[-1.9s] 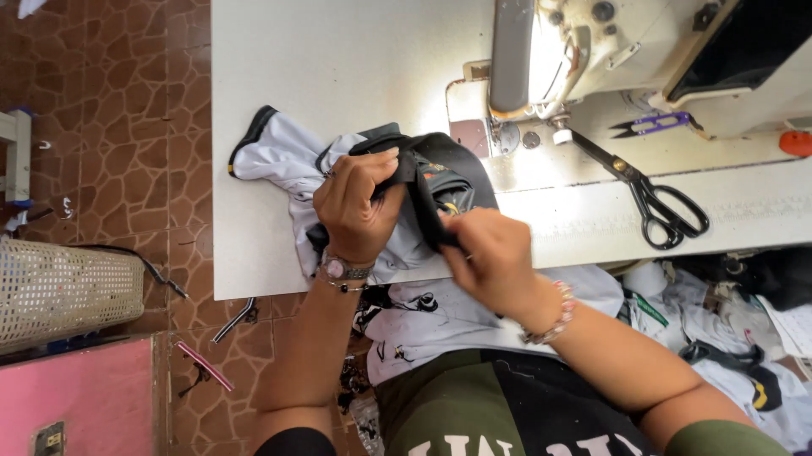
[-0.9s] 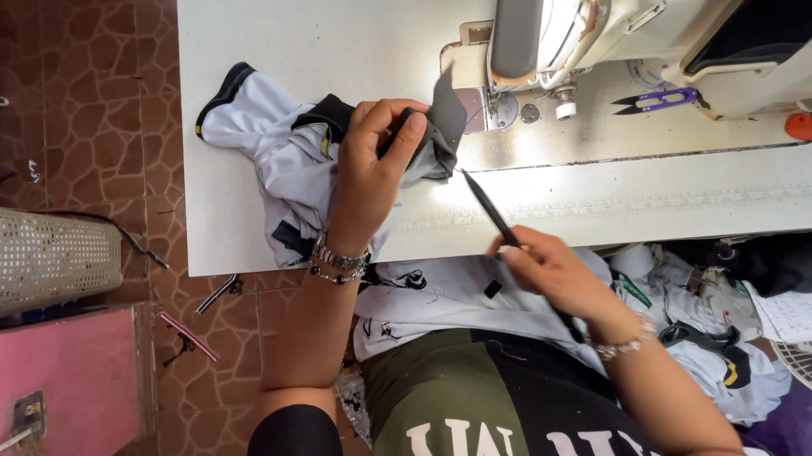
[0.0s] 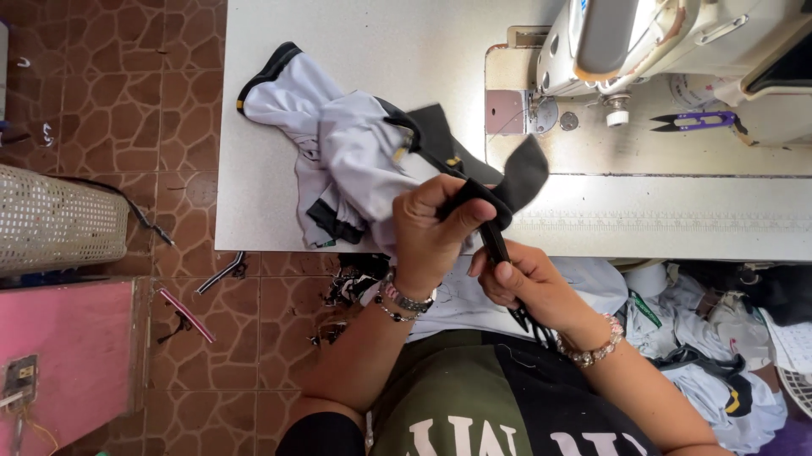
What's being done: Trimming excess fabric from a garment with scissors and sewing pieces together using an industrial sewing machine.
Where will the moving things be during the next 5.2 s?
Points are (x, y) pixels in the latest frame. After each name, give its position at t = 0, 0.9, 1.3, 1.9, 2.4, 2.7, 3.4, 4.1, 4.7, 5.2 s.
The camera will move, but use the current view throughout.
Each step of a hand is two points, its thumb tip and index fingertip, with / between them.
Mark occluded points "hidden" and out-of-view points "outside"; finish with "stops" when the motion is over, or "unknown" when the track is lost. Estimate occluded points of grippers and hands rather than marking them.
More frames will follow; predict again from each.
white and dark grey collared shirt: (365, 155) (376, 163) (417, 191) (365, 141) (396, 161) (390, 166) (383, 141) (371, 175) (355, 179) (360, 172)
large black tailor's scissors: (502, 263) (602, 286) (643, 271) (524, 203) (543, 214) (544, 209) (546, 212) (522, 239) (523, 251) (524, 251)
left hand: (494, 203)/(483, 196) (516, 230)/(522, 225) (439, 171)/(444, 168) (457, 196)/(444, 188) (473, 248)/(468, 239) (470, 231)/(466, 214) (467, 179)/(462, 164) (481, 139)/(477, 122) (516, 186)/(519, 165) (514, 199)/(509, 177)
right hand: (500, 262)/(474, 273) (532, 297)/(559, 248) (584, 245)/(590, 237) (462, 201)/(465, 156) (500, 204)/(492, 190) (514, 200)/(501, 190) (515, 200)/(522, 189) (514, 237)/(486, 218) (526, 251)/(492, 228) (524, 256)/(492, 232)

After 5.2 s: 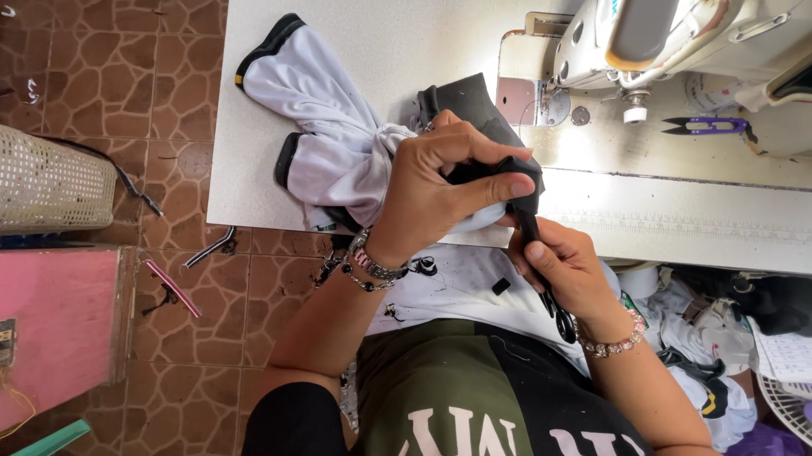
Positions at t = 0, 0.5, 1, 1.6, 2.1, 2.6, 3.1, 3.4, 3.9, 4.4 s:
white and dark grey collared shirt: (370, 146) (398, 137) (245, 21) (316, 91) (358, 147) (362, 116) (393, 110) (403, 128) (330, 82) (403, 98)
large black tailor's scissors: (533, 241) (641, 202) (732, 177) stops
left hand: (530, 185)/(526, 162) (373, 36)/(396, 43) outside (475, 103)/(470, 98) (410, 115)/(421, 119) (451, 160)/(459, 158) (440, 167)/(446, 146) (390, 146)/(398, 131) outside (525, 122)/(521, 127)
right hand: (531, 247)/(498, 220) (604, 202)/(605, 174) (565, 189)/(588, 167) (423, 121)/(459, 107) (556, 164)/(551, 187) (522, 194)/(515, 160) (552, 176)/(552, 159) (524, 178)/(521, 170) (474, 124)/(467, 123) (539, 213)/(536, 198)

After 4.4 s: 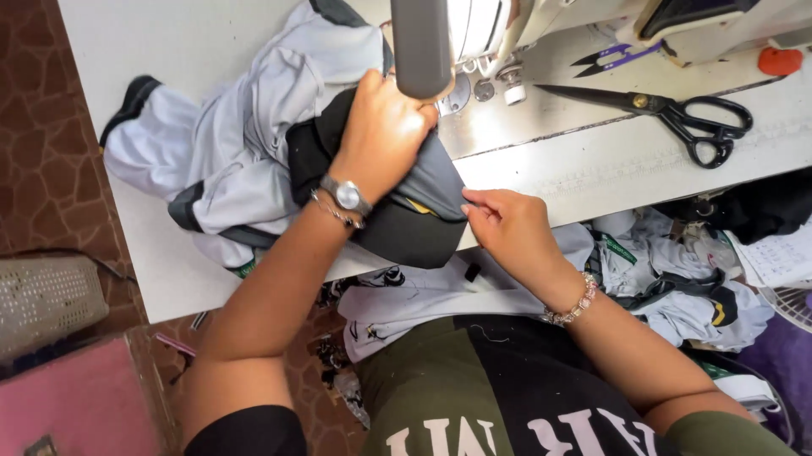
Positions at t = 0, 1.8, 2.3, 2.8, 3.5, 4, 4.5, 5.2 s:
white and dark grey collared shirt: (285, 146) hidden hidden (282, 162) (285, 161) (285, 158) (285, 137) (283, 148)

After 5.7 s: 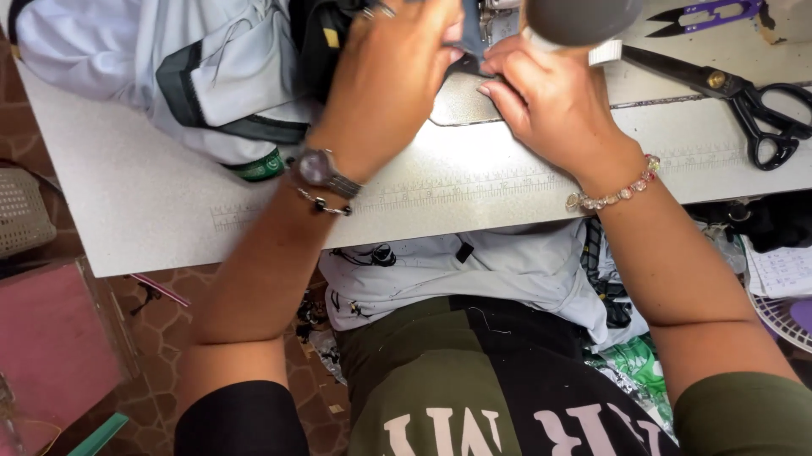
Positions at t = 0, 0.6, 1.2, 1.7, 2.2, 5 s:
white and dark grey collared shirt: (260, 70) (244, 74) (272, 58) (266, 61) (257, 71) outside
left hand: (451, 56)/(449, 33) (443, 64)/(408, 48) (446, 159)/(422, 135) (470, 76)/(472, 24) (463, 45)/(458, 11) (489, 28)/outside
right hand: (485, 77)/(492, 69) (504, 58)/(504, 71) (513, 93)/(489, 83) (482, 122)/(494, 81) (477, 103)/(491, 55) unknown

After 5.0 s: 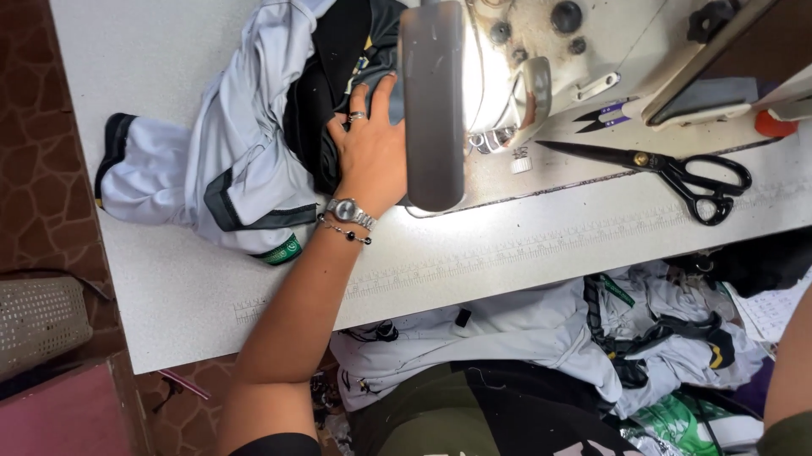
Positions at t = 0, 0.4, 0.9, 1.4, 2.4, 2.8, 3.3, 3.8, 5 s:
white and dark grey collared shirt: (273, 139) (274, 138) (268, 135) (272, 151) (279, 174) (256, 181) (262, 178) (262, 177) (277, 189)
purple thread snips: (605, 117) (605, 117) (605, 117) (619, 122) (451, 234) (430, 195) (433, 197) (405, 190) (674, 135)
left hand: (441, 145)/(432, 108) (419, 140)/(425, 121) (406, 135)/(424, 111) (423, 152)/(389, 115) (350, 176)/(351, 170) (354, 178)/(351, 192) (357, 179)/(349, 185) (345, 166)/(333, 184) (404, 189)/(426, 156)

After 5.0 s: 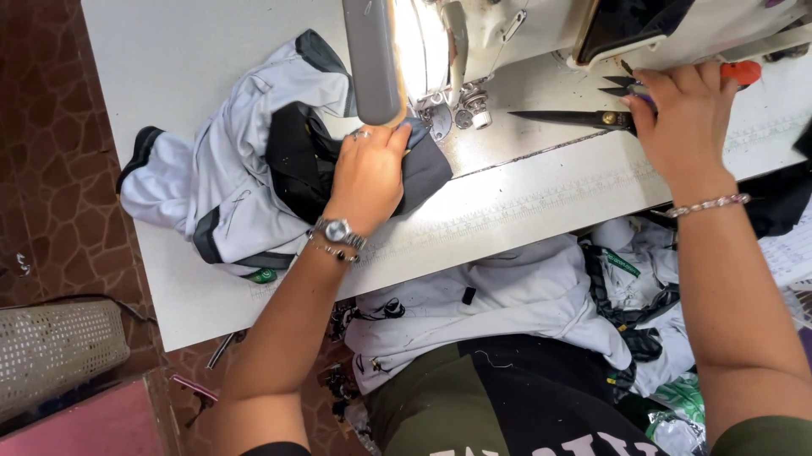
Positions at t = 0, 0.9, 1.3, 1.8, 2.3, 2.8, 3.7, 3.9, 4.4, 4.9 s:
white and dark grey collared shirt: (279, 165) (263, 181) (266, 167) (309, 194) (307, 202) (315, 207) (310, 207) (315, 203) (299, 198) (301, 201)
left hand: (390, 158)/(407, 127) (392, 236)/(379, 234) (400, 157)/(411, 133) (428, 180)/(422, 135) (435, 179)/(418, 134) (440, 173)/(416, 137) (456, 187)/(424, 151) (470, 230)/(441, 171) (416, 156)/(409, 154) (417, 168)/(408, 163)
right hand: (631, 97)/(639, 74) (416, 203)/(407, 205) (418, 221)/(413, 216) (473, 197)/(467, 196) (465, 177)/(465, 185) (455, 189)/(470, 185) (458, 173)/(451, 175) (464, 170)/(450, 174) (448, 151)/(431, 140) (444, 154)/(436, 148)

